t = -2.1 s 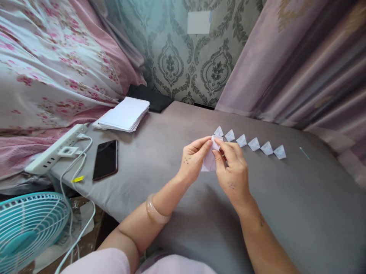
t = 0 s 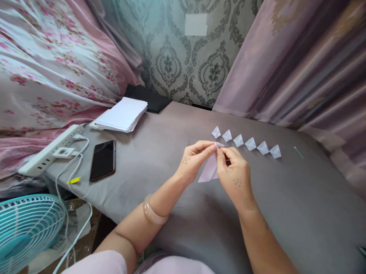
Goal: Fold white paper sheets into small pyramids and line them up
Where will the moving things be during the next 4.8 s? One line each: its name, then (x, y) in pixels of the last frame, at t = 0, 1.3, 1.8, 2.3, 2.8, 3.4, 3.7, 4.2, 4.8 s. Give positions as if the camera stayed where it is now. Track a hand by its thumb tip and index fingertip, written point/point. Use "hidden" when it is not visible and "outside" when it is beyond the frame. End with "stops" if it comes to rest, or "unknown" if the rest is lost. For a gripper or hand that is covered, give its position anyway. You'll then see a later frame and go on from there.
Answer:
white folded paper sheet: (210, 165) (208, 163) (204, 164) (206, 168) (212, 163) (210, 170) (210, 174) (210, 173) (217, 168)
left hand: (217, 147)/(219, 146) (212, 145)/(209, 149) (211, 144)/(208, 147) (214, 146)/(214, 144) (215, 146)/(213, 146) (215, 147)/(211, 151) (215, 151)/(211, 153) (214, 153)/(210, 155) (218, 158)/(214, 158)
right hand: (218, 150)/(214, 156) (212, 151)/(210, 144) (214, 154)/(208, 142) (218, 160)/(211, 141) (219, 148)/(214, 146) (212, 151)/(208, 150) (211, 153)/(207, 154) (209, 155)/(207, 158) (221, 152)/(218, 154)

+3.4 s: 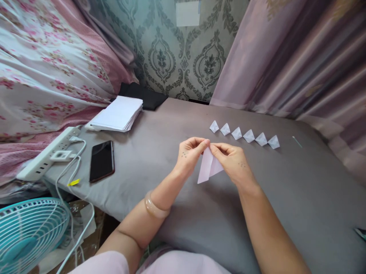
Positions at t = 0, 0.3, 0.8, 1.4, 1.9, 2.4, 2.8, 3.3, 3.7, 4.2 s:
white folded paper sheet: (209, 164) (209, 168) (209, 167) (216, 161) (220, 161) (219, 161) (213, 161) (204, 144) (206, 148) (206, 150)
left hand: (212, 141)/(209, 145) (213, 144)/(209, 147) (212, 147)/(208, 149) (217, 151)/(213, 152) (222, 158)/(220, 157) (220, 156)/(218, 156) (219, 161)/(216, 160) (202, 148)/(205, 149) (205, 150)/(205, 142) (207, 151)/(209, 143)
right hand: (210, 145)/(206, 145) (209, 147)/(205, 149) (207, 150)/(206, 152) (219, 145)/(217, 148) (225, 145)/(221, 147) (224, 145)/(221, 147) (215, 146)/(210, 145) (207, 149)/(211, 137) (213, 150)/(209, 142) (216, 154)/(209, 140)

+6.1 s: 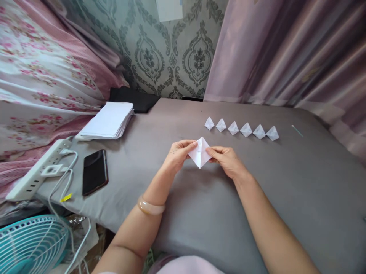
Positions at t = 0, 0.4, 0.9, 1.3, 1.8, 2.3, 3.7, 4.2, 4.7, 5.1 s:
left hand: (199, 143)/(199, 143) (198, 149)/(198, 150) (194, 152)/(194, 151) (189, 154)/(198, 152) (198, 162)/(205, 160) (198, 161)/(202, 162) (193, 163)/(198, 162) (196, 162)/(197, 161) (201, 164)/(199, 159) (200, 162)/(199, 156)
right hand: (206, 149)/(203, 149) (209, 152)/(205, 153) (210, 154)/(211, 156) (209, 157)/(199, 153) (209, 157)/(199, 151) (209, 156)/(200, 151) (211, 162)/(201, 159) (215, 168)/(205, 160) (218, 161)/(210, 158) (209, 154)/(213, 157)

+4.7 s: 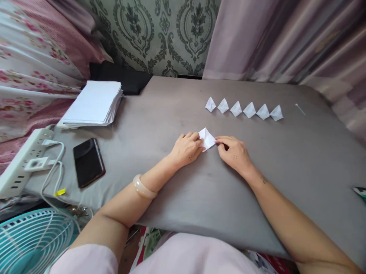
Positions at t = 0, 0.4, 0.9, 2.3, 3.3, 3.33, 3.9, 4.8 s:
left hand: (205, 148)/(202, 143) (203, 147)/(202, 141) (203, 147)/(204, 138) (198, 147)/(201, 143) (198, 139)/(199, 140) (197, 139)/(199, 140) (198, 136)/(197, 138) (198, 135)/(195, 138)
right hand: (222, 144)/(214, 142) (212, 137)/(216, 141) (213, 138)/(216, 137) (213, 150)/(201, 143) (209, 142)/(204, 141) (209, 141)/(205, 141) (214, 137)/(213, 141) (212, 136)/(215, 142)

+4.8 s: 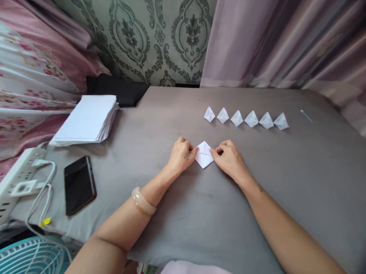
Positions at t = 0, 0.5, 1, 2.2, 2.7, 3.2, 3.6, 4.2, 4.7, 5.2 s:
left hand: (196, 148)/(194, 152) (195, 148)/(192, 152) (195, 147)/(192, 151) (196, 148)/(193, 150) (194, 150)/(190, 152) (191, 149)/(190, 152) (193, 152)/(201, 152) (198, 162)/(200, 158) (197, 148)/(196, 146) (201, 145)/(195, 146)
right hand: (211, 150)/(215, 156) (212, 149)/(216, 156) (212, 149)/(216, 156) (205, 158)/(200, 152) (202, 162)/(200, 151) (204, 161)/(201, 149) (209, 154)/(198, 147) (215, 162)/(202, 153) (213, 159)/(202, 157) (215, 145)/(218, 135)

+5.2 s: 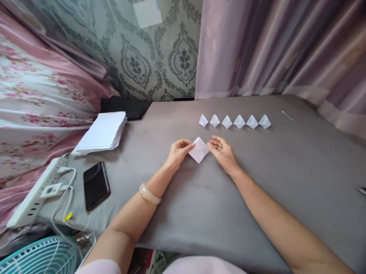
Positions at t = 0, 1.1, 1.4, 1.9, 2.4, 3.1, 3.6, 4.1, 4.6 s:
white folded paper sheet: (199, 150) (205, 140) (206, 141) (203, 149) (203, 152) (203, 151) (203, 152) (206, 152) (201, 151)
left hand: (196, 145)/(192, 146) (204, 150)/(198, 142) (205, 151)/(200, 143) (196, 151)/(199, 149) (197, 155)/(197, 157) (197, 152)/(194, 155) (196, 152)/(192, 155) (196, 152)/(205, 152) (188, 145)/(192, 145)
right hand: (208, 144)/(210, 137) (208, 142)/(209, 137) (204, 144)/(205, 141) (209, 150)/(201, 148) (211, 156)/(210, 158) (211, 153)/(215, 157) (210, 153)/(214, 157) (220, 148)/(218, 148) (203, 163)/(201, 154)

